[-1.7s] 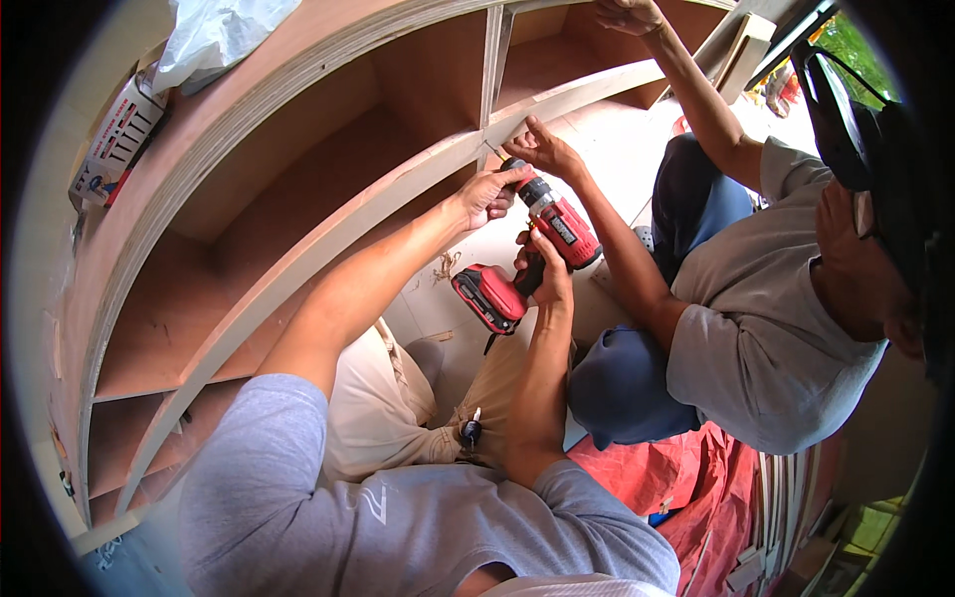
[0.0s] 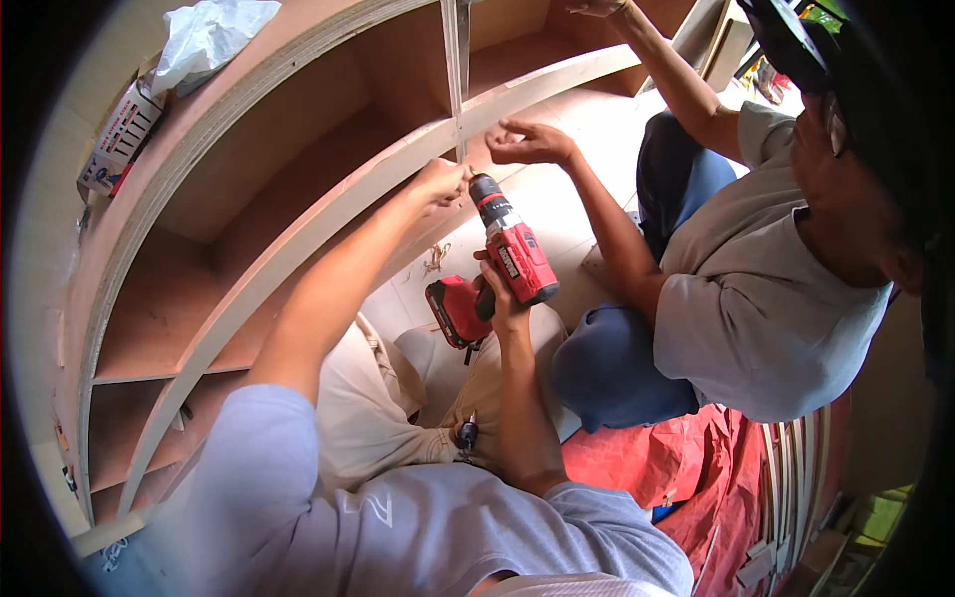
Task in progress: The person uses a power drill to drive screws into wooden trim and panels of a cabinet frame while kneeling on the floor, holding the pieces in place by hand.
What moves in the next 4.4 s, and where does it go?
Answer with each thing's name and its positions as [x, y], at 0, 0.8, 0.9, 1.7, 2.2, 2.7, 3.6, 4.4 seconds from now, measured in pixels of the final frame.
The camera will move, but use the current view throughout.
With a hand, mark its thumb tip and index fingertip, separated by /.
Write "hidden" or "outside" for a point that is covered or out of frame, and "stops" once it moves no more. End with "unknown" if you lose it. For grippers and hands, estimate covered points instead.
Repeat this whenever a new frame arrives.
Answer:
red cordless drill: [510, 261] [349, 320] [347, 320] [346, 321] [349, 318] [357, 316] [354, 317] [349, 331]
small dark screw: [458, 164] [194, 246] [196, 246] [210, 235] [212, 232] [219, 237] [212, 233] [235, 233]
left hand: [458, 168]/[463, 181] [204, 248]/[222, 247] [205, 250]/[223, 252] [219, 242]/[235, 246] [219, 239]/[236, 244] [227, 243]/[243, 246] [219, 240]/[235, 235] [246, 245]/[257, 248]
right hand: [480, 263]/[482, 253] [332, 339]/[329, 319] [331, 340]/[328, 322] [330, 344]/[329, 323] [332, 343]/[329, 318] [340, 337]/[340, 319] [336, 339]/[338, 325] [330, 352]/[329, 337]

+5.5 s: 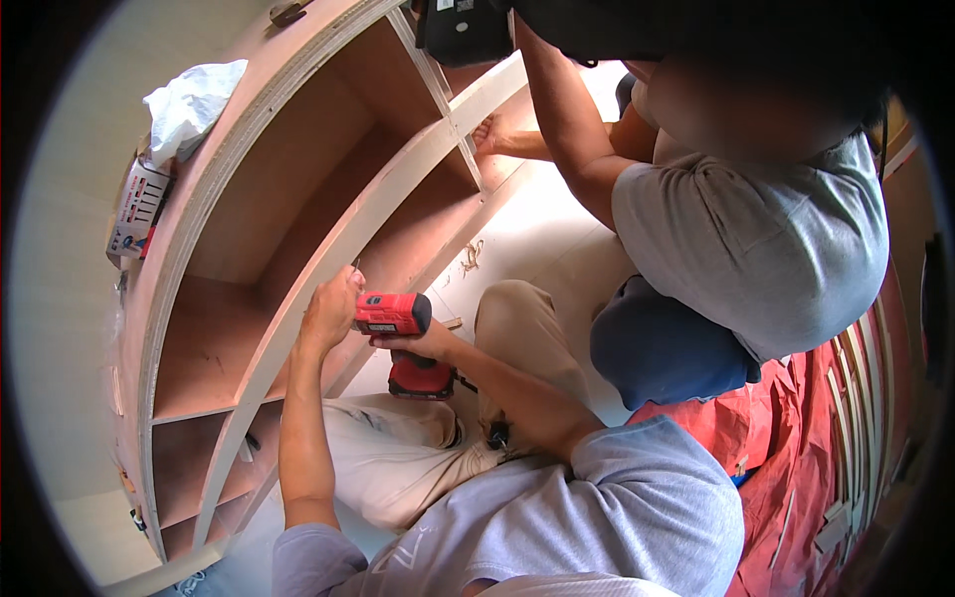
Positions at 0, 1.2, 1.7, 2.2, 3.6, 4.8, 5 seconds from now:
small dark screw: [357, 264] [344, 264] [277, 251] [280, 246] [300, 263] stops
left hand: [356, 275]/[357, 283] [347, 273]/[353, 280] [285, 257]/[298, 260] [288, 250]/[306, 252] [301, 263]/[320, 259] stops

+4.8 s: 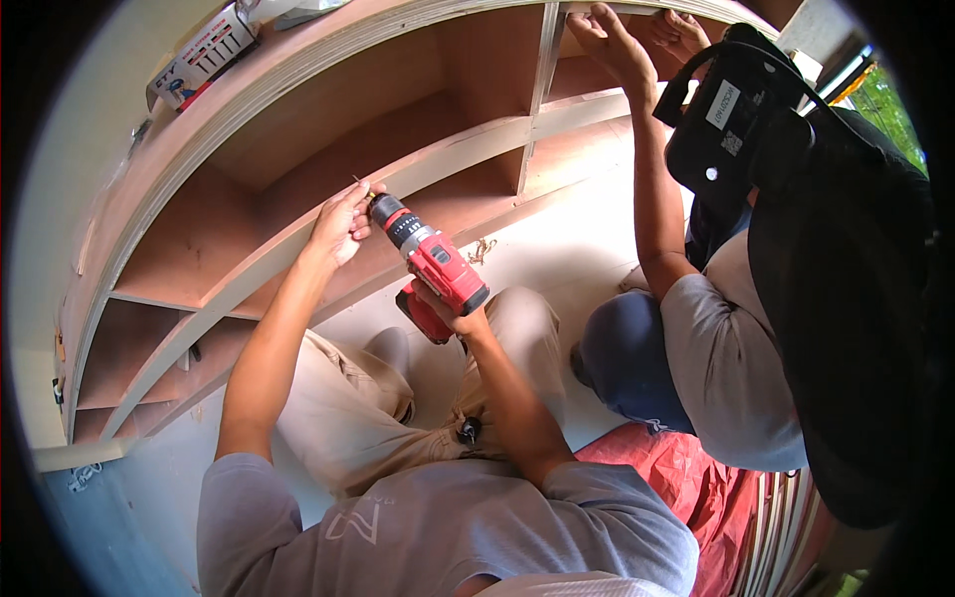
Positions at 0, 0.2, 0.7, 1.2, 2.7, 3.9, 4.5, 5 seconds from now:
red cordless drill: [437, 267] [447, 268] [452, 265] [434, 278] [490, 259] [495, 252] [487, 257] [553, 231]
small dark screw: [358, 181] [360, 179] [363, 179] [349, 189] [405, 157] [405, 156] [400, 157] [512, 134]
left hand: [364, 181]/[380, 189] [367, 182]/[386, 190] [368, 182]/[381, 188] [349, 189]/[361, 197] [407, 165]/[416, 168] [409, 164]/[417, 166] [409, 170]/[419, 171] [512, 138]/[503, 144]
right hand: [417, 285]/[421, 267] [421, 283]/[423, 265] [428, 280]/[426, 269] [414, 290]/[408, 281] [464, 272]/[461, 258] [475, 265]/[468, 252] [464, 270]/[458, 261] [532, 228]/[537, 214]

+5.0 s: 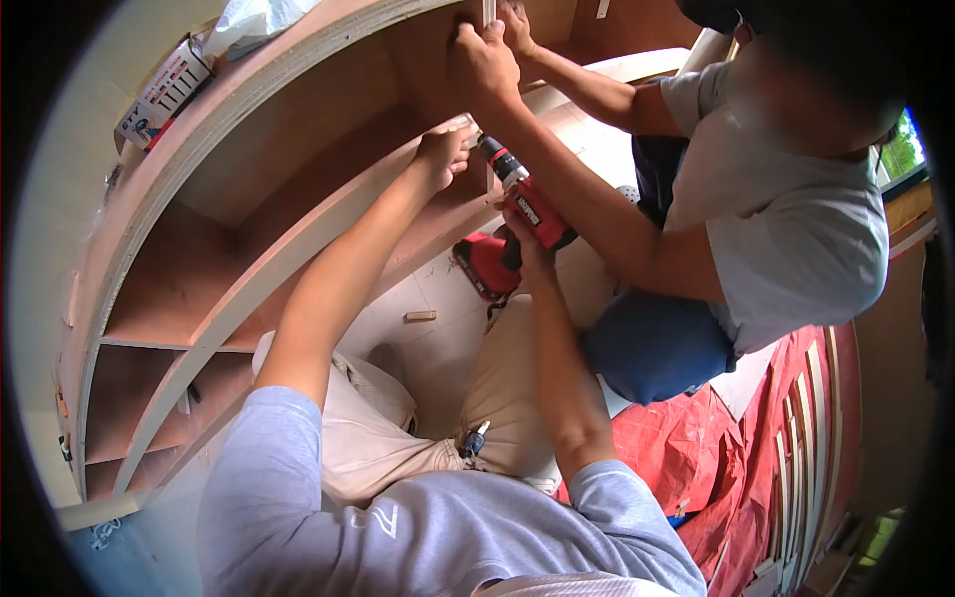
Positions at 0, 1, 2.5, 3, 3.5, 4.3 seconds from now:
red cordless drill: [527, 212] [529, 212] [506, 243] [524, 244] [519, 228] [540, 221]
small dark screw: [472, 122] [481, 139] hidden hidden hidden hidden
left hand: [472, 126]/[464, 133] [488, 143]/[491, 146] [475, 124]/[487, 134] [487, 133]/[495, 137] [477, 136]/[484, 138] [496, 155]/[498, 163]
right hand: [505, 212]/[508, 198] [517, 214]/[523, 201] [519, 205]/[516, 201] [532, 215]/[528, 221] [526, 212]/[523, 214] [521, 224]/[522, 218]

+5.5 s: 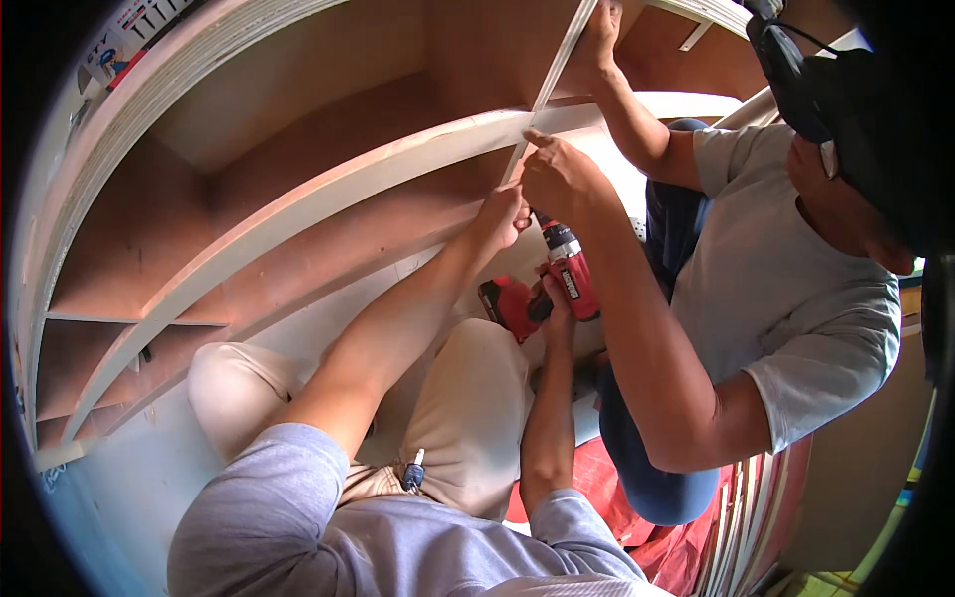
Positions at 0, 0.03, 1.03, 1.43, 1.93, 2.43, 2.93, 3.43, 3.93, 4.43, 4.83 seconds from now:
red cordless drill: [567, 278] [568, 276] [557, 268] [532, 234] [540, 255] [539, 264] [530, 266] [546, 268] stops
small dark screw: hidden hidden [525, 147] [523, 141] [523, 141] [524, 142] [519, 144] [509, 150] stops
left hand: [527, 180]/[522, 192] [530, 174]/[526, 187] [528, 151]/[541, 158] [523, 144]/[536, 154] [521, 147]/[532, 151] [524, 148]/[534, 160] [526, 175]/[531, 209] [537, 170]/[532, 193] [535, 170]/[538, 195] [532, 175]/[532, 179] [534, 174]/[533, 191]
right hand: [546, 279]/[546, 270] [548, 274]/[547, 266] [533, 260]/[533, 250] [519, 257]/[526, 245] [528, 195]/[519, 172] [510, 259]/[516, 250] [503, 262]/[520, 248] [514, 260]/[516, 259] stops

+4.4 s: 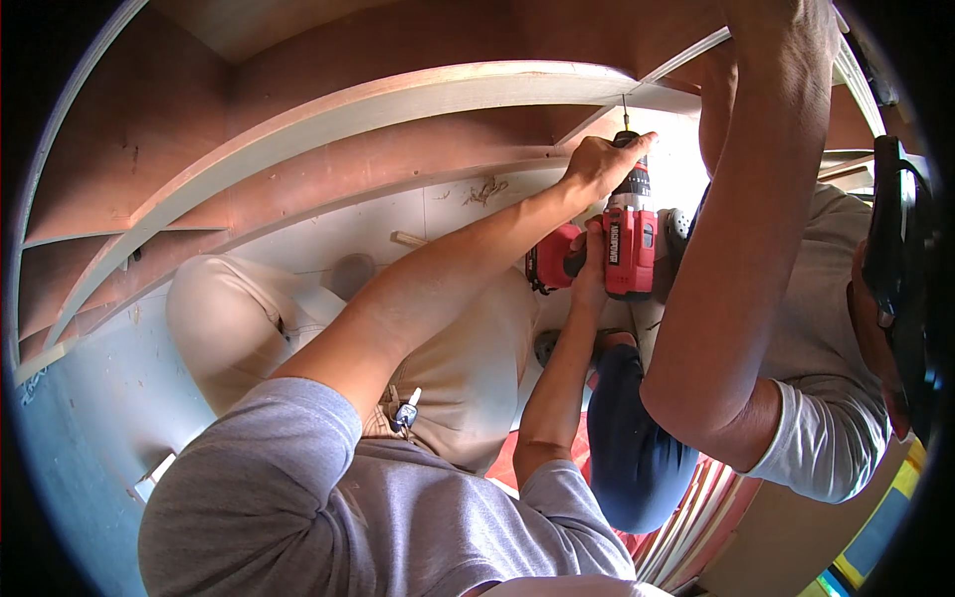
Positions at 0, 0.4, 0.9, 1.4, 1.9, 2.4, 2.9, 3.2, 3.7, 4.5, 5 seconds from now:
red cordless drill: [624, 245] [627, 249] [620, 243] [621, 251] [620, 213] [624, 217] [620, 217] [623, 221] [621, 215] [608, 229] [600, 293]
left hand: [645, 144]/[638, 146] [653, 147]/[638, 161] [649, 142]/[641, 146] [655, 146]/[646, 157] [647, 113]/[637, 127] [649, 113]/[641, 124] [642, 113]/[636, 127] [647, 118]/[635, 134] [637, 106]/[630, 141] [635, 114]/[626, 152] [473, 195]/[445, 202]
right hand: [592, 225]/[590, 225] [595, 228]/[593, 229] [588, 223]/[599, 206] [590, 226]/[587, 230] [591, 192]/[589, 190] [592, 194]/[590, 201] [586, 196]/[598, 193] [588, 199]/[600, 195] [587, 195]/[595, 188] [583, 211]/[593, 205] [588, 302]/[608, 274]

